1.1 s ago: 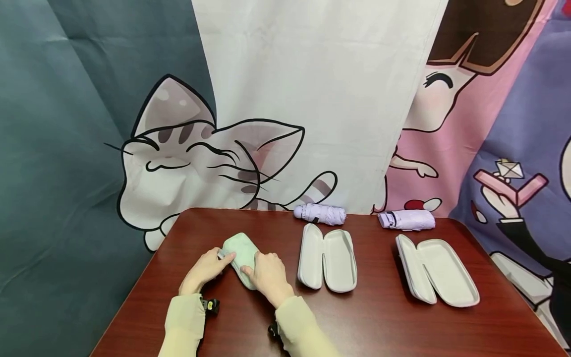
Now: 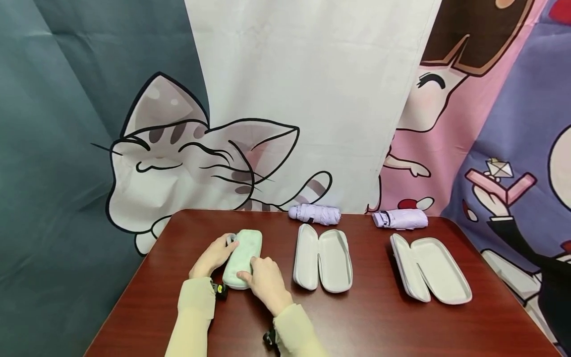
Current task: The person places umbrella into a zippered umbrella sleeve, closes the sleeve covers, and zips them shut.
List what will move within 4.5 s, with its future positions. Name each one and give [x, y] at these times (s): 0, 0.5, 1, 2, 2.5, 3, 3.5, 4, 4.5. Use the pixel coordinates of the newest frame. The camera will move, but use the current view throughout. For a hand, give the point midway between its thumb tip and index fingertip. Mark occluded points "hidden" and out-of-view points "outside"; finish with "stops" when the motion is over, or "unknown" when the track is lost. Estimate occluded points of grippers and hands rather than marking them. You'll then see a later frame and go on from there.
left hand: [233, 241] [232, 240] [218, 228] [267, 229] [288, 235] [299, 241] [300, 249] stops
right hand: [243, 276] [245, 274] [247, 268] [287, 230] [306, 213] [311, 206] [310, 205] [306, 208] [312, 212]

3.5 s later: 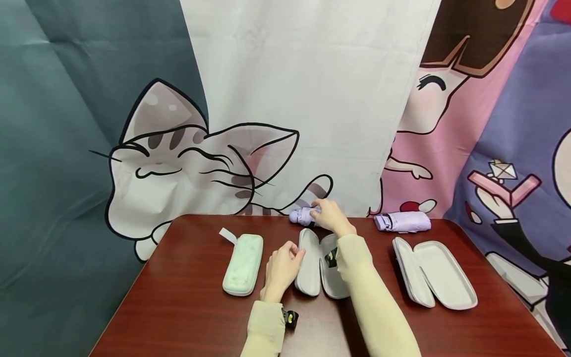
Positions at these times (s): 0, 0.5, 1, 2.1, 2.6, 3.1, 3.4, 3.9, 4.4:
folded lavender umbrella: [314, 216] [314, 217] [315, 218] [316, 213] [335, 234] [335, 259] [338, 266] stops
right hand: [311, 209] [307, 212] [313, 216] [314, 214] [333, 227] [336, 248] [338, 254] stops

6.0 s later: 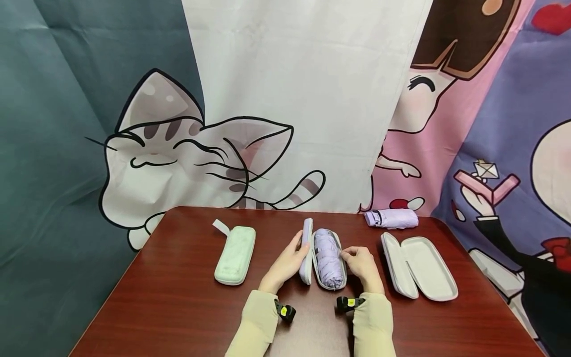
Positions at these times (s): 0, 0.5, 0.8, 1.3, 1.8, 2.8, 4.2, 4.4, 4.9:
left hand: [305, 237] [322, 240] [332, 245] [338, 250] [340, 255] [334, 256] [312, 253] [311, 256] [309, 262]
right hand: [341, 256] [343, 257] [343, 257] [346, 257] [345, 257] [327, 246] stops

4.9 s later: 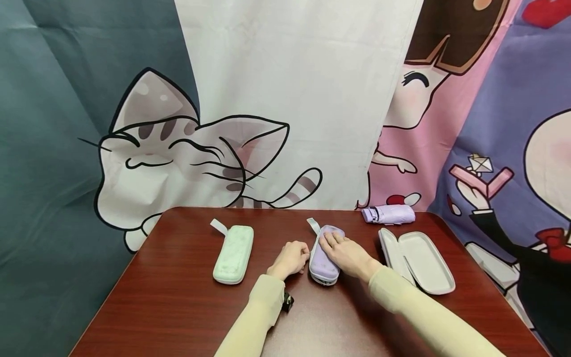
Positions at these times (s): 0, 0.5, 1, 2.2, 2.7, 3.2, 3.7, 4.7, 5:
left hand: [307, 259] [302, 264] [298, 268] [293, 266] [292, 268] [291, 269] [291, 268] [293, 268] [296, 267]
right hand: [327, 246] [327, 242] [330, 250] [327, 255] [325, 254] [324, 256] stops

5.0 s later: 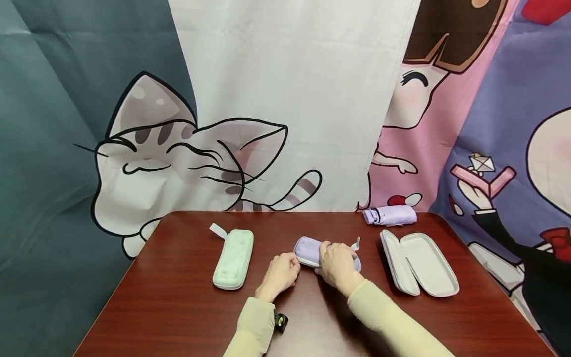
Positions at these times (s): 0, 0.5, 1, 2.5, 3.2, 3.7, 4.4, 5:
lavender zippered umbrella case: [327, 256] [324, 258] [323, 259] [316, 257] [313, 255] [308, 253] [308, 251] [312, 249]
left hand: [297, 271] [295, 264] [298, 260] [296, 271] [294, 266] [286, 263] [276, 261] [277, 261]
right hand: [321, 258] [321, 258] [316, 256] [310, 244] [318, 252] [315, 253] [313, 256] [309, 259]

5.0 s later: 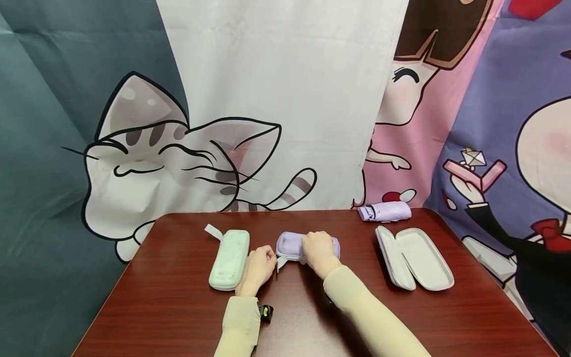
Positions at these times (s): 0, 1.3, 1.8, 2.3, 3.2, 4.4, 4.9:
left hand: [273, 261] [275, 251] [281, 244] [284, 246] [285, 246] [290, 228] [320, 228]
right hand: [305, 258] [309, 249] [312, 252] [310, 251] [307, 251] [345, 223] [368, 214]

